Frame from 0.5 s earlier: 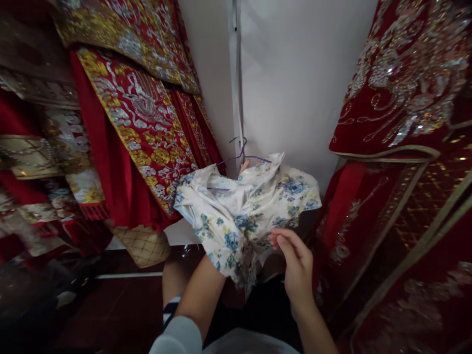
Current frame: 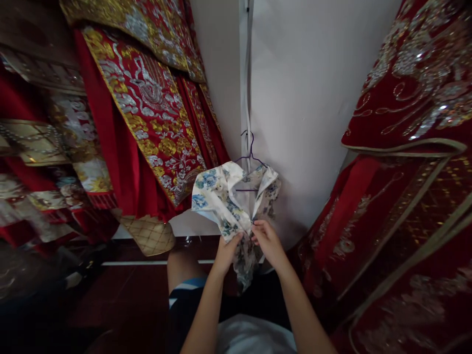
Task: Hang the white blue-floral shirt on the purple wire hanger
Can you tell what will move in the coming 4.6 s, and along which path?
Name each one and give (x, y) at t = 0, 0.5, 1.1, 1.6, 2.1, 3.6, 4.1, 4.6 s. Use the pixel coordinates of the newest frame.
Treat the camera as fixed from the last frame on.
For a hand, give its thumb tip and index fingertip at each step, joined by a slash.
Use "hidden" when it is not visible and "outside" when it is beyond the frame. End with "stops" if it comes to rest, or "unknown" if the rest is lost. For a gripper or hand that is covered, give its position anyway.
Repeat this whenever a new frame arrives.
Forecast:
white blue-floral shirt: (237, 208) (241, 212) (247, 211) (244, 210) (249, 211) (252, 209) (253, 234) (257, 257)
left hand: (242, 235)/(240, 228) (235, 237)/(233, 234) (249, 242)/(248, 239) (250, 245)/(250, 248) (243, 214)/(246, 215) unknown
right hand: (253, 226)/(255, 226) (252, 232)/(258, 240) (245, 239)/(249, 245) (248, 194)/(253, 200) (246, 178)/(248, 183) (247, 212)/(250, 217) unknown

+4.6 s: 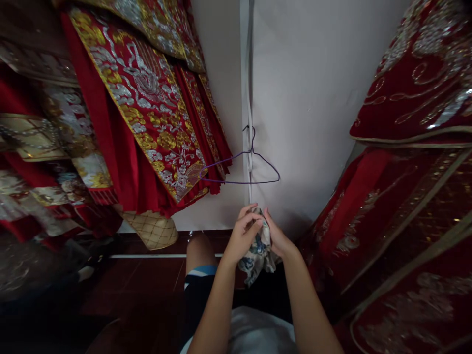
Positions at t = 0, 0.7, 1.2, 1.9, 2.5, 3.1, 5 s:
white blue-floral shirt: (258, 251) (257, 236) (235, 228) (245, 219) (248, 215) (261, 206) hidden
purple wire hanger: (245, 169) (245, 169) (245, 169) (263, 164) (254, 159) (253, 159) hidden
left hand: (261, 219)/(265, 219) (231, 244)/(234, 232) (211, 206)/(204, 212) (236, 169)/(235, 161) (228, 166)/(225, 168) (213, 175)/(213, 170) unknown
right hand: (260, 210)/(246, 219) (267, 214)/(275, 216) (254, 179)/(260, 189) (268, 182)/(276, 190) (288, 175)/(288, 171) unknown

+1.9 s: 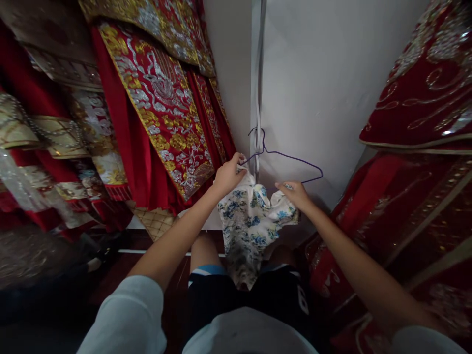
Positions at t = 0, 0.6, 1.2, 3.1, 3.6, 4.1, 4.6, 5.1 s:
white blue-floral shirt: (251, 221) (254, 217) (267, 208) hidden hidden (244, 207) (246, 206) (248, 206)
purple wire hanger: (271, 167) (263, 163) (261, 163) hidden hidden (254, 169) stops
left hand: (244, 171)/(243, 163) (235, 168)/(233, 170) (220, 176)/(220, 172) unknown
right hand: (275, 185)/(283, 193) (295, 179)/(295, 175) unknown

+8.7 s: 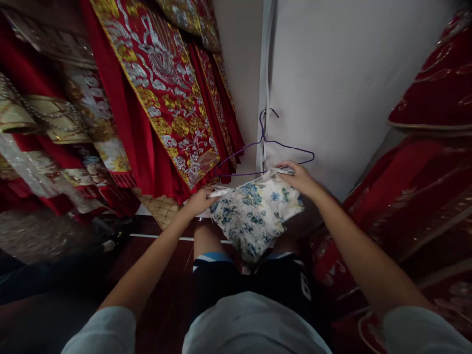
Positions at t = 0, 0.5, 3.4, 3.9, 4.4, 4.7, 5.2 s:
white blue-floral shirt: (255, 214) (254, 209) (270, 192) (218, 239) (266, 198) (256, 198) (258, 201)
purple wire hanger: (263, 158) (272, 160) (252, 149) (269, 145) (288, 141) (264, 147) (266, 152)
left hand: (221, 197)/(218, 200) (226, 181)/(221, 187) (229, 171)/(229, 176) unknown
right hand: (276, 175)/(275, 170) (276, 174)/(284, 182) (333, 132)/(324, 128) (279, 188)/(273, 190) (340, 161)/(330, 165) (324, 153)/(317, 159) (329, 213)/(327, 214)

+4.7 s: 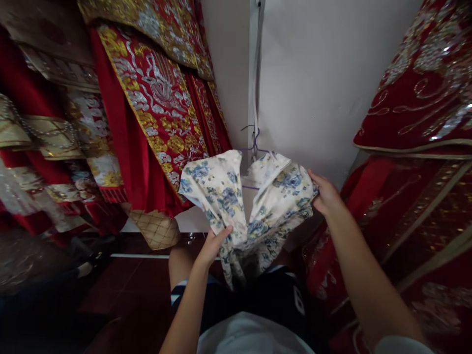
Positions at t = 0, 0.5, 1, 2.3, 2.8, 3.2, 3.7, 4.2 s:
white blue-floral shirt: (247, 211) (249, 215) (247, 217) (256, 214) (257, 209) (252, 220) (258, 252) (265, 243)
left hand: (229, 224)/(228, 217) (240, 245)/(240, 238) (230, 244)/(228, 238) (257, 212)/(258, 202) (238, 159)/(238, 165) (211, 218)/(210, 219) (263, 221)/(266, 224) (244, 275)/(237, 274)
right hand: (306, 170)/(301, 175) (314, 224)/(312, 225) (259, 235)/(265, 245) (269, 177)/(265, 182) (263, 198)/(264, 205) (272, 221)/(272, 226) (270, 217)/(258, 225) (265, 212)/(267, 210)

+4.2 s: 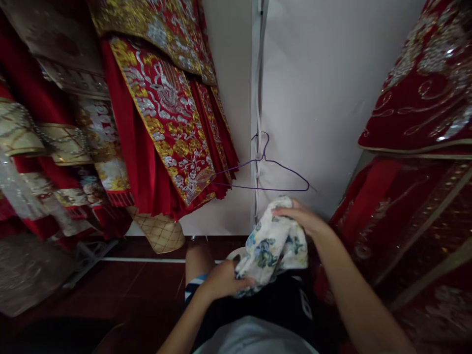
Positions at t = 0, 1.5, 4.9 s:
white blue-floral shirt: (271, 246) (254, 238) hidden
left hand: (251, 279)/(244, 278) (219, 195)/(215, 189) unknown
right hand: (271, 214)/(273, 212) (281, 191)/(290, 202) (285, 299)/(278, 238)

